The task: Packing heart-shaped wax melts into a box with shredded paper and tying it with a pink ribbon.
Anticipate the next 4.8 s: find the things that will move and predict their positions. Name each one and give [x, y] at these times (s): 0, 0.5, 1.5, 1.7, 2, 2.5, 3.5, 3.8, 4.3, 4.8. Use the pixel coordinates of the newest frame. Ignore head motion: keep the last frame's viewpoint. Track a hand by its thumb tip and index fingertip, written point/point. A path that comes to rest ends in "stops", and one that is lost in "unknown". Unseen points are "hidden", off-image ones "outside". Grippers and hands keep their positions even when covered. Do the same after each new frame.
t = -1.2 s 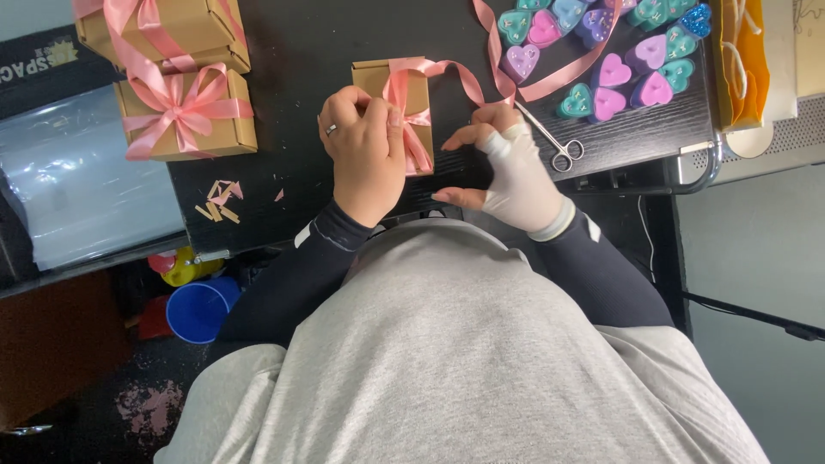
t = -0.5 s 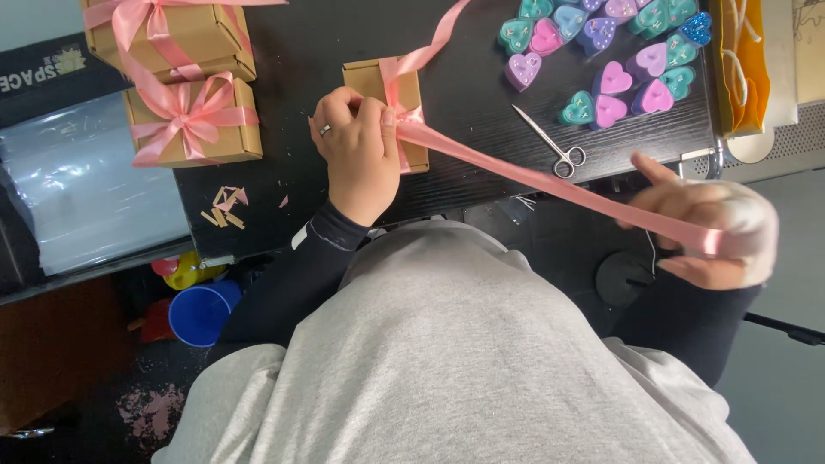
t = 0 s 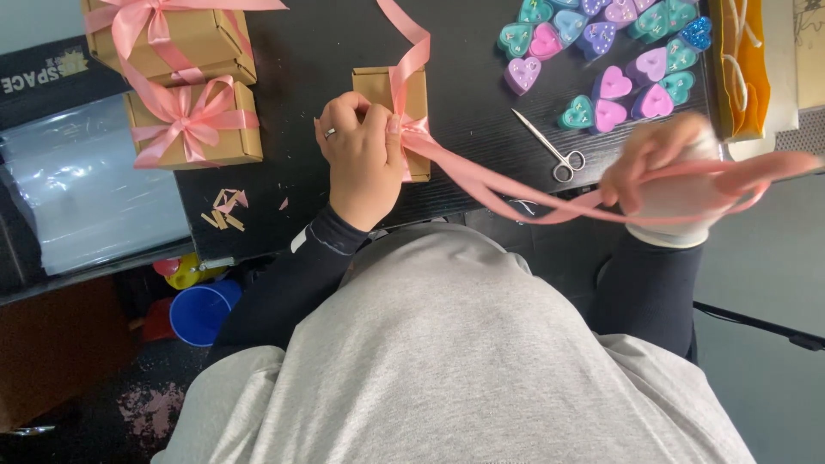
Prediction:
small brown cardboard box: [392, 122] [391, 123] [408, 132] [409, 134] [410, 134] [414, 133] [411, 130] [418, 144] [435, 143] [445, 146]
long pink satin ribbon: [580, 209] [442, 173] [503, 172] [484, 153] [476, 179] [439, 159] [430, 137] [439, 145] [447, 137] [459, 135]
left hand: [395, 121]/[390, 126] [396, 128]/[391, 127] [405, 134]/[400, 138] [406, 136]/[401, 140] [410, 134]/[402, 137] [403, 137]/[381, 105] [369, 95]/[366, 97] [383, 101]/[370, 110] [372, 117]/[364, 122] [378, 134]/[362, 154]
right hand: [781, 168]/[658, 155] [434, 150]/[442, 111] [548, 145]/[536, 80] [599, 119]/[580, 71] [472, 163]/[492, 130] [433, 165]/[442, 156] [434, 194]/[452, 142] [444, 193]/[477, 143] [453, 192]/[488, 138] [470, 168]/[498, 119]

